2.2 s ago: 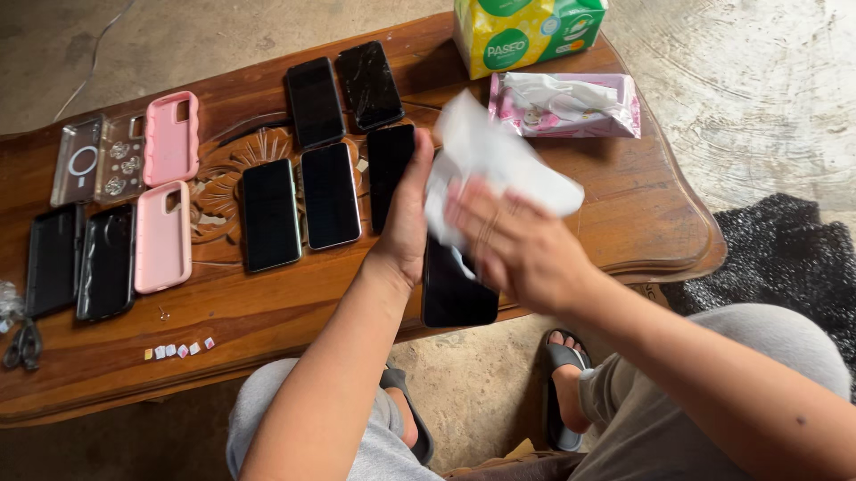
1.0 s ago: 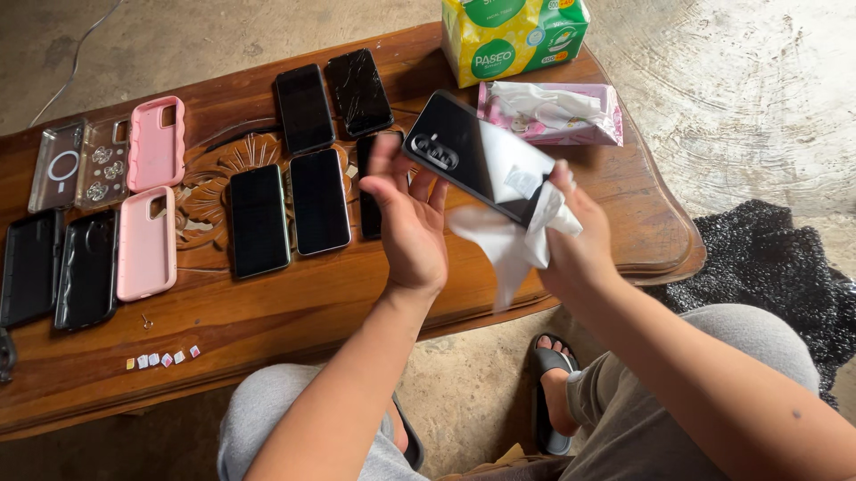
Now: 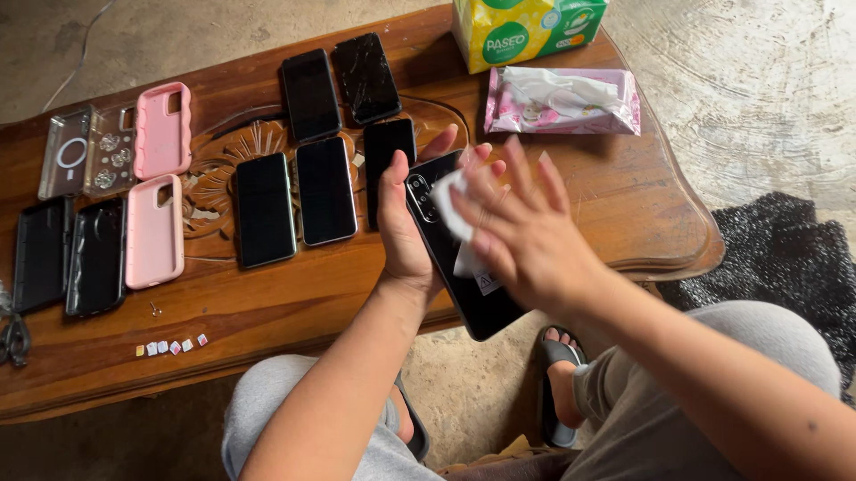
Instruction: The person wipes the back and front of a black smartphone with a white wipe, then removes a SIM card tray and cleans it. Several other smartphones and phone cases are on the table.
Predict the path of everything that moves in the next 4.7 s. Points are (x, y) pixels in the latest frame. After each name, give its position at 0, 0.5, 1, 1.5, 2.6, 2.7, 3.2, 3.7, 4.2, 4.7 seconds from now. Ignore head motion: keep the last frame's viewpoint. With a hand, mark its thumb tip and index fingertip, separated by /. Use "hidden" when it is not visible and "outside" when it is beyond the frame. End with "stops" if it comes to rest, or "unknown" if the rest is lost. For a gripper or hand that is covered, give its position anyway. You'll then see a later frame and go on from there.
black smartphone with white back sticker: (461, 247) (463, 250) (478, 267) (477, 265) (473, 270) (483, 272) (490, 277) (493, 286) (445, 236) (424, 232)
white wipe: (457, 214) (456, 249) (456, 247) (465, 206) (476, 210) (495, 177) (478, 176) (471, 211) (433, 266) (435, 238)
left hand: (394, 157)/(453, 133) (400, 156)/(455, 140) (413, 163)/(488, 160) (424, 161)/(491, 149) (408, 169)/(474, 141) (418, 163)/(488, 138) (419, 160)/(512, 163) (420, 166)/(513, 162) (389, 148)/(437, 132) (347, 143)/(408, 123)
right hand: (473, 242)/(446, 190) (498, 285)/(467, 272) (478, 273)/(443, 255) (480, 251)/(458, 214) (487, 250)/(462, 205) (495, 230)/(475, 186) (491, 210)/(473, 188) (487, 247)/(464, 223) (467, 315)/(439, 295) (471, 287)/(441, 267)

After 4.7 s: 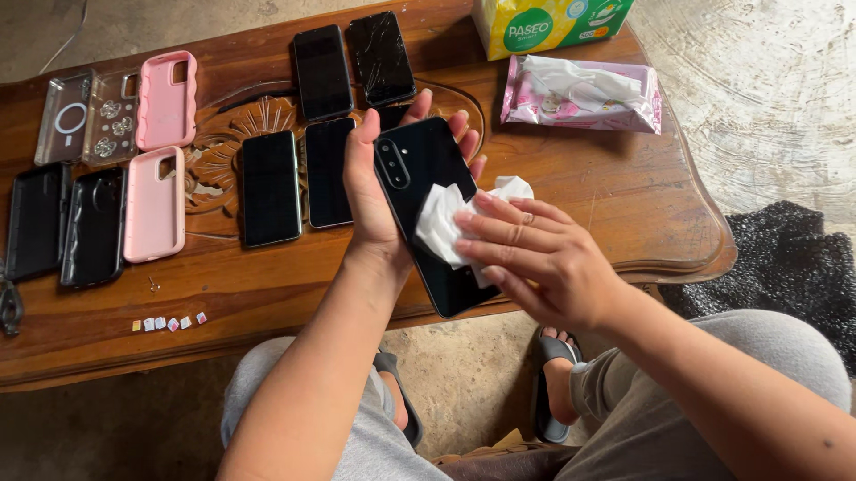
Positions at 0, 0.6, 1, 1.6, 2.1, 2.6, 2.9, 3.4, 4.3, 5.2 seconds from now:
black smartphone with white back sticker: (440, 216) (433, 215) (462, 240) (473, 244) (480, 252) (486, 262) (485, 263) (468, 244) (425, 219) (439, 211)
white wipe: (452, 223) (442, 271) (451, 202) (481, 218) (473, 192) (491, 170) (509, 158) (498, 175) (443, 253) (555, 205)
left hand: (366, 118)/(430, 101) (356, 119)/(425, 102) (392, 133)/(457, 129) (408, 136)/(470, 133) (416, 141)/(478, 140) (442, 141)/(511, 151) (432, 144)/(502, 142) (400, 134)/(465, 133) (345, 149)/(405, 150) (320, 126)/(388, 102)
right hand: (486, 276)/(458, 253) (482, 312)/(456, 292) (491, 241)/(466, 212) (524, 268)/(493, 247) (507, 236)/(481, 220) (494, 211)/(480, 174) (516, 186)/(499, 146) (514, 222)/(488, 180) (479, 276)/(459, 259) (587, 162)/(556, 151)

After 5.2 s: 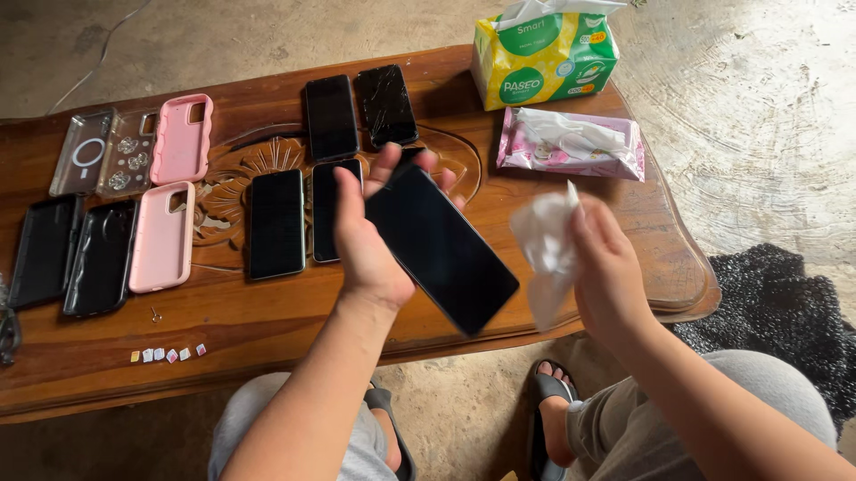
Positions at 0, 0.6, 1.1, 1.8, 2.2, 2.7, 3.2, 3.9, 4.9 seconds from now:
black smartphone with white back sticker: (440, 250) (458, 293) (474, 311) (479, 323) (483, 330) (486, 330) (483, 334) (482, 318) (429, 260)
white wipe: (547, 247) (452, 248) (450, 229) (457, 229) (458, 233) (460, 259) (456, 279) (448, 301) (445, 329)
left hand: (335, 169)/(397, 150) (412, 195)/(454, 181) (418, 199)/(480, 185) (427, 203)/(492, 201) (450, 215)/(494, 213) (453, 222)/(492, 217) (460, 230)/(491, 221) (459, 218)/(485, 208) (389, 181)/(415, 166)
right hand: (576, 210)/(548, 197) (458, 305)/(438, 249) (470, 262)/(444, 237) (477, 274)/(445, 257) (481, 269)/(449, 263) (486, 296)/(453, 295) (483, 314)/(456, 314) (482, 340)/(458, 345) (481, 348)/(447, 351)

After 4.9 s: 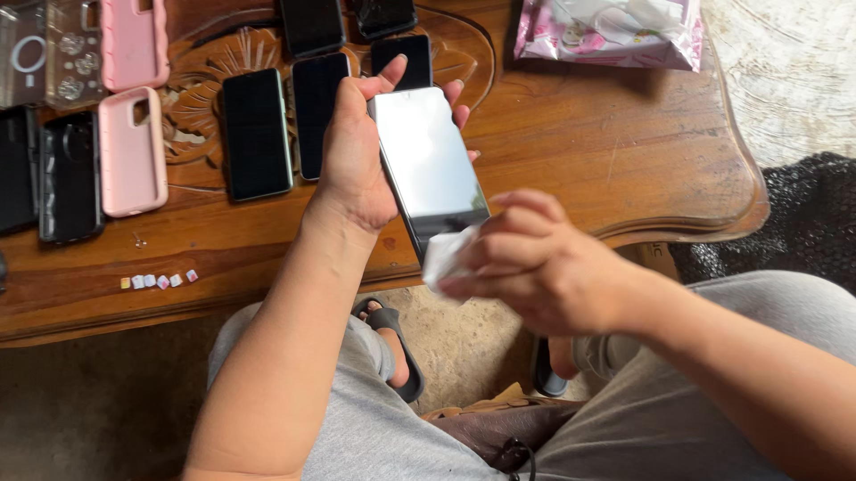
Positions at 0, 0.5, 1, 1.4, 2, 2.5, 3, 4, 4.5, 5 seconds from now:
black smartphone with white back sticker: (431, 180) (415, 166) (418, 137) (418, 138) (393, 129) (390, 129) (383, 125) (365, 123) stops
white wipe: (451, 259) (504, 254) (561, 168) (469, 209) (470, 217) (454, 237) (487, 218) (507, 215) (497, 201) (501, 193)
left hand: (377, 79)/(409, 59) (317, 66)/(367, 39) (317, 85)/(429, 51) (331, 85)/(431, 54) (298, 94)/(392, 48) (289, 97)/(392, 48) (289, 97)/(382, 37) (259, 105)/(365, 48) (263, 110)/(358, 40) (259, 108)/(364, 51)
right hand: (491, 279)/(454, 285) (498, 207)/(485, 195) (571, 136)/(564, 112) (472, 243)/(481, 159) (479, 243)/(461, 222) (462, 247)/(457, 220) (494, 229)/(486, 209) (513, 210)/(515, 177) (501, 202)/(500, 181) (506, 200)/(503, 185)

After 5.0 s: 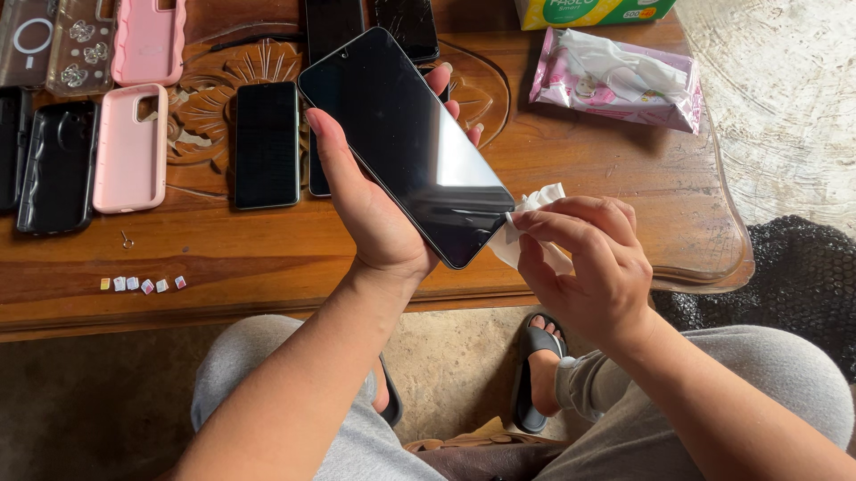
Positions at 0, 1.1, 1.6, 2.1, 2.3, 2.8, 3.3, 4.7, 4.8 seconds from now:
black smartphone with white back sticker: (407, 147) (417, 149) (428, 148) (429, 157) (425, 159) (420, 155) (423, 150) (421, 140) (418, 138)
white wipe: (526, 227) (531, 232) (479, 255) (526, 211) (479, 223) (522, 231) (531, 231) (552, 261) (527, 265)
left hand: (305, 118)/(414, 76) (319, 118)/(421, 79) (337, 118)/(430, 72) (345, 117)/(442, 84) (342, 117)/(443, 84) (331, 113)/(438, 78) (334, 111)/(442, 73) (325, 108)/(429, 69) (321, 111)/(427, 66)
right hand: (528, 234)/(532, 221) (529, 234)/(541, 232) (502, 235)/(505, 226) (537, 198)/(551, 180) (493, 248)/(483, 208) (520, 233)/(515, 173) (557, 198)/(503, 168) (545, 231)/(545, 207) (521, 242)/(517, 218)

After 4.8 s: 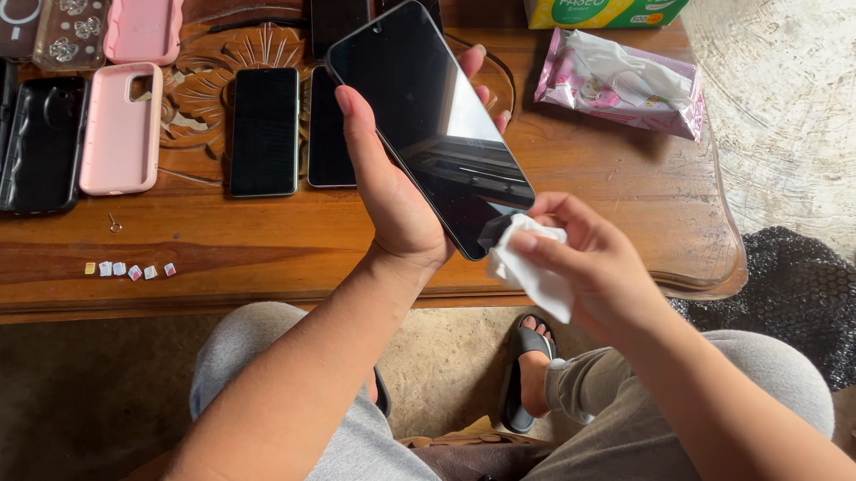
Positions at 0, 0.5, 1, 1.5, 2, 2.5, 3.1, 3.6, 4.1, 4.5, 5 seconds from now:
black smartphone with white back sticker: (431, 130) (428, 124) (421, 124) (422, 122) (423, 126) (424, 125) (492, 180) (498, 207) (491, 209) (490, 207) (482, 200)
white wipe: (531, 265) (512, 265) (498, 281) (494, 283) (518, 275) (525, 259) (510, 174) (549, 142) (503, 304) (474, 238) (435, 344)
left hand: (333, 95)/(443, 56) (331, 101)/(442, 49) (323, 112)/(435, 51) (321, 113)/(430, 52) (317, 105)/(438, 62) (322, 103)/(434, 49) (430, 114)/(522, 110) (440, 121)/(529, 166) (434, 136)/(521, 145) (435, 129)/(522, 139) (421, 121)/(512, 129)
right hand: (526, 241)/(521, 217) (514, 228)/(490, 223) (505, 238)/(483, 224) (505, 244)/(484, 221) (517, 231)/(504, 221) (529, 220)/(513, 218) (516, 150)/(512, 116) (579, 162)/(576, 146) (539, 295)/(513, 287) (501, 257)/(474, 250) (508, 382)/(477, 360)

